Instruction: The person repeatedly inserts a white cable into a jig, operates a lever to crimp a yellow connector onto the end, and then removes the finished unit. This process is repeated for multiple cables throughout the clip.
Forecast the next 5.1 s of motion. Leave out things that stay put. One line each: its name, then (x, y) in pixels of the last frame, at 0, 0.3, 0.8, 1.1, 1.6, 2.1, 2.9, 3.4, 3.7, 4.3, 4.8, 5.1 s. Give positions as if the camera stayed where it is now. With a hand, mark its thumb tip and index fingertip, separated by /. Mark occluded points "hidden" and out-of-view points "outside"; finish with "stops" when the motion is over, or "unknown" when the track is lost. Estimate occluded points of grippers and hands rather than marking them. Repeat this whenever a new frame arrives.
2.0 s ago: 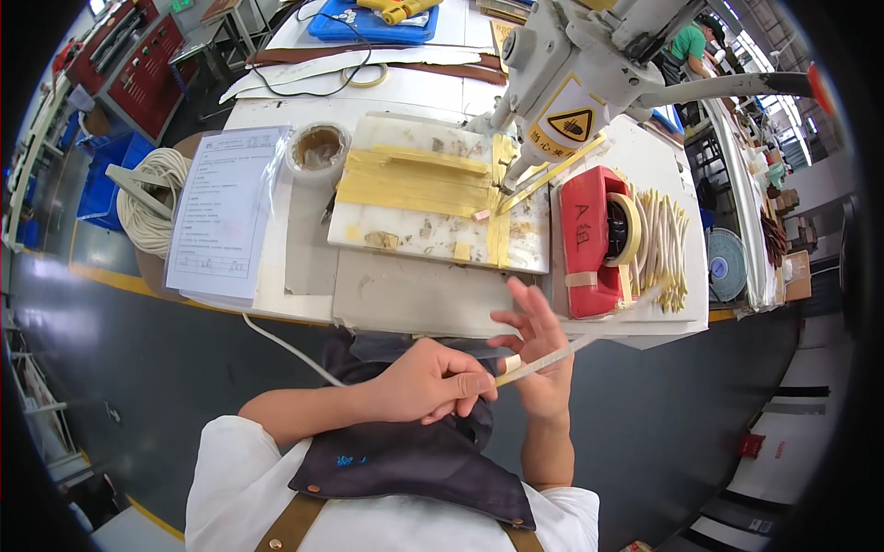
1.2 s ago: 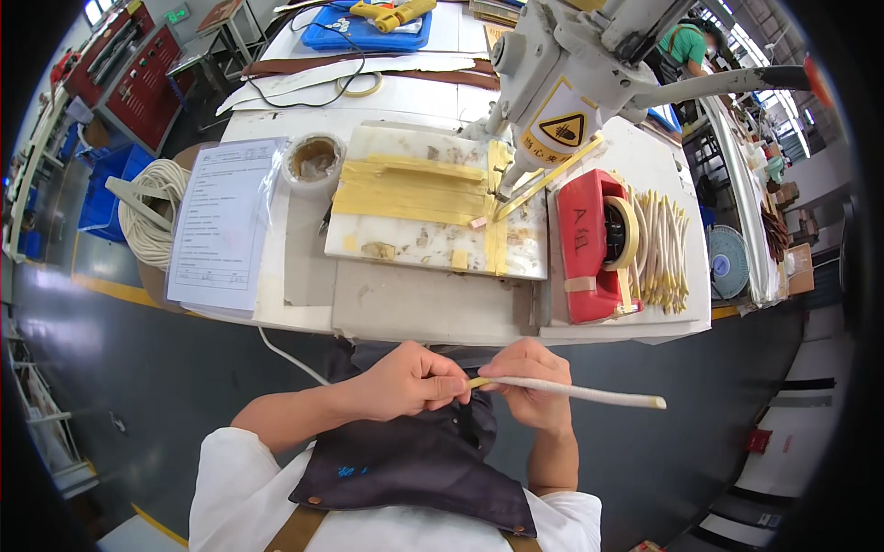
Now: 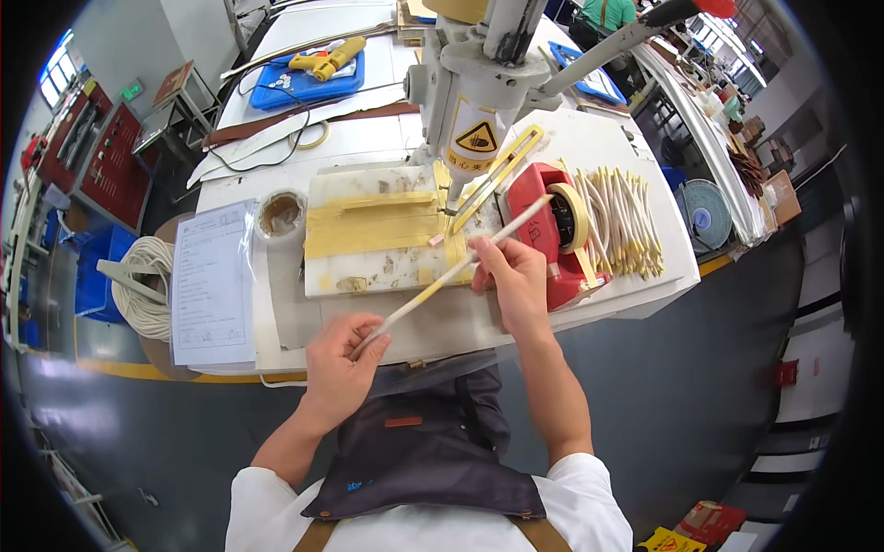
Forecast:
long white cord: (407, 308) (409, 262) (409, 251) (415, 249) (430, 238) (431, 237) (429, 241) (407, 241) (399, 233) (408, 239) (398, 243) (391, 239)
press lever with red knob: (619, 44) (619, 44) (619, 44) (619, 44) (619, 44) (619, 44) (617, 100) (646, 95) (624, 46) stops
short white cord piece with yellow tips: hidden hidden hidden hidden hidden hidden hidden (495, 179) (495, 179) (556, 201) (613, 225) (649, 242)
strip of yellow tape: (432, 288) (442, 241) (438, 233) (440, 233) (448, 226) (449, 224) (447, 226) hidden hidden hidden hidden hidden
left hand: (384, 338)/(378, 319) (390, 283)/(388, 272) (391, 277)/(392, 262) (402, 266)/(403, 254) (416, 258)/(418, 247) (412, 259)/(417, 248) (413, 261)/(421, 251) (405, 256)/(401, 236) (392, 255)/(388, 238) (403, 254)/(400, 239) (393, 256)/(391, 241) (384, 259)/(381, 243)
right hand: (479, 244)/(469, 253) (470, 207)/(472, 212) (465, 198)/(478, 194) (467, 199)/(481, 189) (471, 200)/(484, 185) (469, 199)/(483, 183) (779, 164)/(742, 198) (770, 107)/(724, 85) outside (470, 227)/(468, 217) (481, 234)/(483, 225) (660, 290)/(673, 297)

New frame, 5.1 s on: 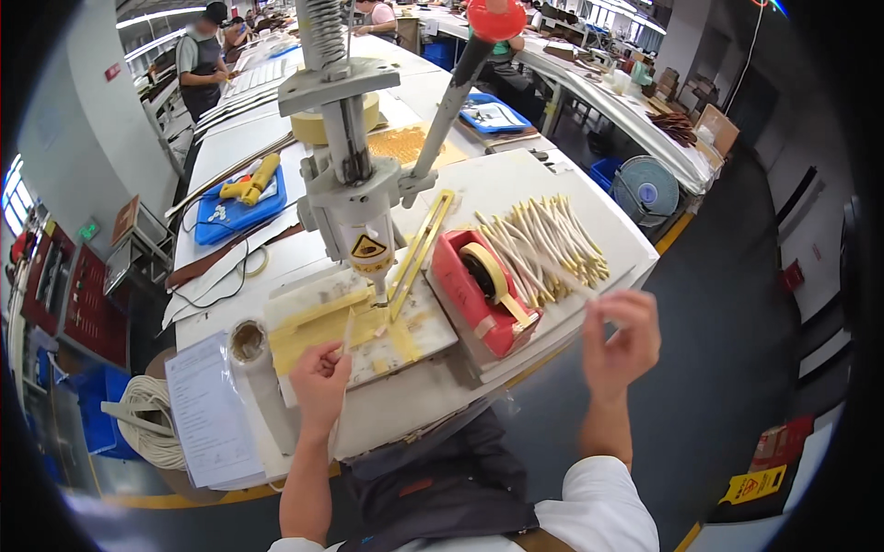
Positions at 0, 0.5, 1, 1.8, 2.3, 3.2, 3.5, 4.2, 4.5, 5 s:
long white cord: (347, 338) (351, 332) (401, 424) (327, 368) (329, 364) (294, 369) (405, 397) (453, 412) (441, 397) (450, 395)
short white cord piece with yellow tips: (555, 270) (570, 237) hidden hidden hidden hidden hidden hidden hidden hidden
strip of yellow tape: hidden hidden hidden hidden hidden hidden hidden (541, 337) (539, 329) (517, 408)
left hand: (346, 357)/(340, 344) (350, 356)/(342, 344) (391, 439)/(386, 425) (284, 397)/(282, 389) (283, 396)/(279, 386) (278, 421)/(277, 416) (367, 454)/(373, 448) (400, 466)/(405, 459) (398, 448)/(405, 439) (422, 437)/(424, 424)
right hand: (591, 303)/(603, 306) (589, 244)/(588, 240) (435, 421)/(414, 416) (390, 351)/(392, 344) (395, 347)/(396, 341) (491, 311)/(489, 295) (523, 307)/(521, 313) (544, 343)/(549, 357) (544, 335)/(548, 344) (511, 413)/(518, 414)

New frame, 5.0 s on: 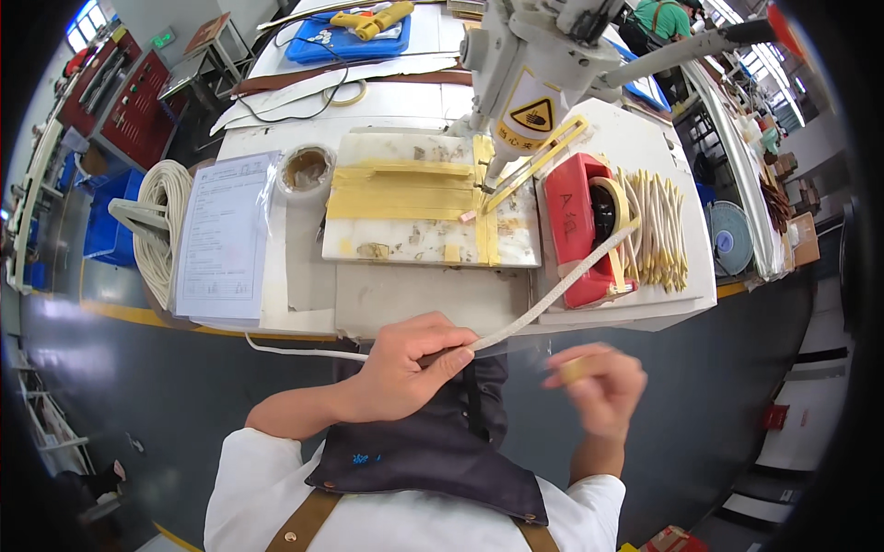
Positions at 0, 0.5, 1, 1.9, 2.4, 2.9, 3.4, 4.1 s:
long white cord: (522, 323) (536, 331) (530, 362) (541, 354) (540, 351) (539, 368) (540, 356) (428, 291)
strip of yellow tape: (575, 370) (498, 356) (492, 375) (512, 373) (510, 365) (498, 373) (497, 362) (458, 277)
left hand: (470, 355)/(477, 341) (477, 359)/(488, 343) (483, 372)/(485, 368) (500, 379)/(496, 414) (482, 371)/(489, 353) (487, 383)/(483, 385) (483, 364)/(483, 355) (407, 303)/(411, 291)
right hand: (567, 372)/(570, 376) (490, 367)/(510, 370) (494, 379)/(515, 366) (510, 361)/(535, 314) (510, 383)/(503, 345) (507, 367)/(504, 357) (492, 381)/(494, 354) (499, 241)/(493, 222)

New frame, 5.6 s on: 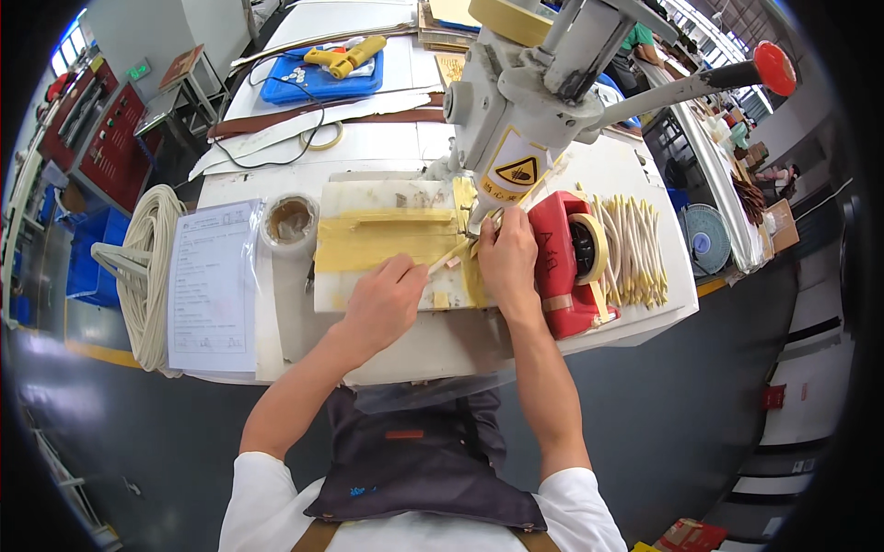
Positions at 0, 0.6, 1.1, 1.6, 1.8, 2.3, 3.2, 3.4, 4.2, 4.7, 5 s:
long white cord: (435, 266) (446, 257) (450, 253) (450, 254) (445, 256) (425, 260) (424, 238) stops
press lever with red knob: (677, 91) (677, 91) (677, 91) (682, 93) (673, 152) (688, 150) (662, 94) stops
short white cord piece with yellow tips: hidden hidden hidden hidden hidden (513, 197) (515, 188) (514, 190) (641, 232) hidden hidden
left hand: (423, 283)/(425, 274) (429, 278)/(429, 275) (437, 270)/(438, 264) (434, 267)/(438, 264) (431, 270)/(435, 265) (426, 265)/(424, 253) (413, 253)/(409, 245) (413, 254)/(407, 245) (405, 257)/(401, 250) (409, 256)/(404, 248) (414, 258)/(409, 251)

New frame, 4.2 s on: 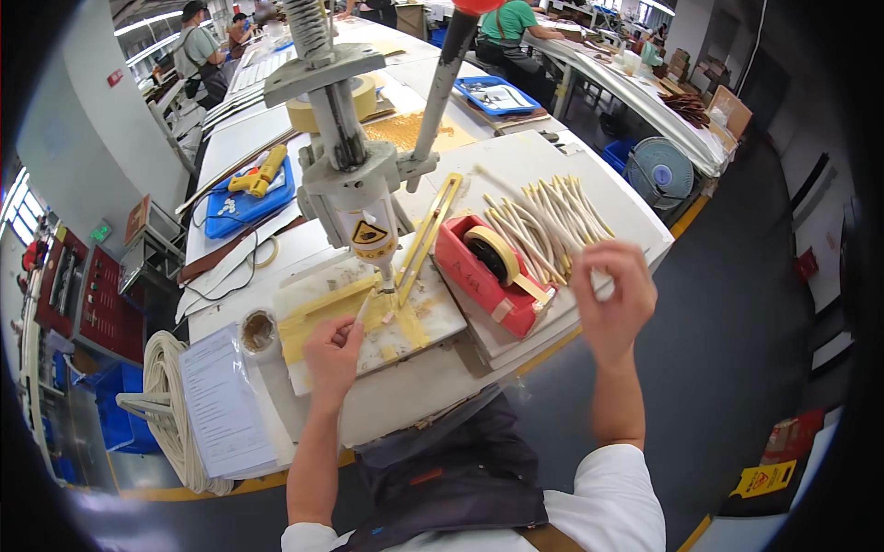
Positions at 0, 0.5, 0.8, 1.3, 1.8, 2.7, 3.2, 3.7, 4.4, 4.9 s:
long white cord: (363, 309) (364, 310) (368, 310) (366, 307) (415, 390) (335, 364) (336, 350) (334, 348) (411, 396) (457, 396)
left hand: (358, 327)/(354, 322) (360, 325)/(354, 320) (364, 325)/(359, 320) (364, 322)/(358, 317) (405, 404)/(404, 396) (284, 395)/(278, 388) (289, 377)/(287, 371) (288, 375)/(286, 371) (367, 432)/(370, 429) (411, 434)/(415, 432)
right hand: (577, 263)/(588, 260) (546, 300)/(558, 255) (521, 322)/(557, 255) (515, 316)/(547, 248) (488, 370)/(479, 348) (401, 338)/(404, 329) (404, 331)/(399, 324) (403, 330)/(397, 324) (533, 278)/(537, 280) (560, 281)/(553, 293)

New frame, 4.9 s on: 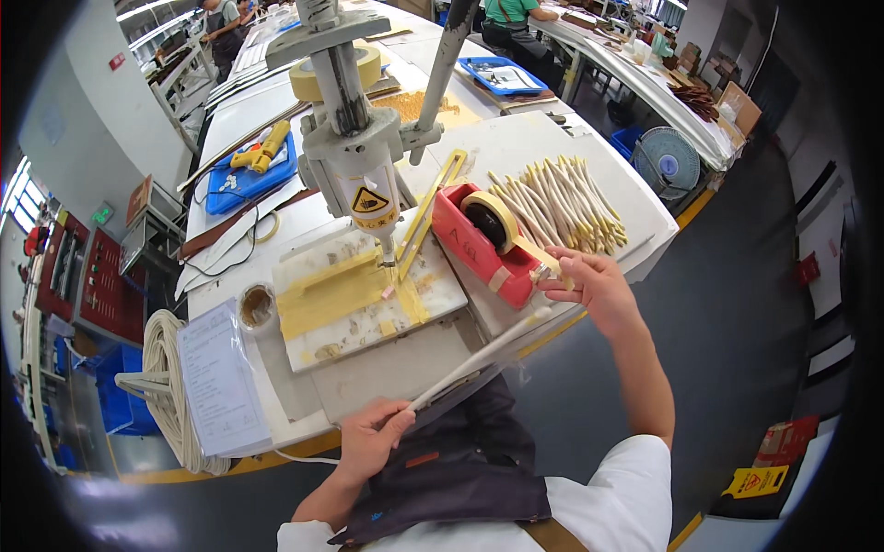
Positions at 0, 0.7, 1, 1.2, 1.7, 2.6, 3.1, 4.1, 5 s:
long white cord: (456, 375) (449, 364) (453, 370) (453, 371) (465, 377) (477, 385) (475, 387) (475, 376) (409, 367)
strip of yellow tape: (555, 269) (554, 357) (431, 402) (430, 396) (439, 408) (460, 412) (452, 408) (445, 398) (389, 396)
left hand: (408, 413)/(412, 411) (412, 403)/(415, 392) (423, 404)/(423, 389) (423, 406)/(419, 390) (433, 407)/(434, 410) (448, 423)/(465, 440) (438, 417)/(431, 401) (439, 410)/(425, 401) (386, 412)/(375, 394)
right hand: (562, 260)/(555, 272) (555, 342)/(552, 352) (434, 407)/(451, 407) (435, 402)/(449, 402) (446, 410)/(453, 403) (456, 403)/(442, 360) (465, 413)/(449, 392) (446, 404)/(441, 389) (432, 305)/(417, 322)

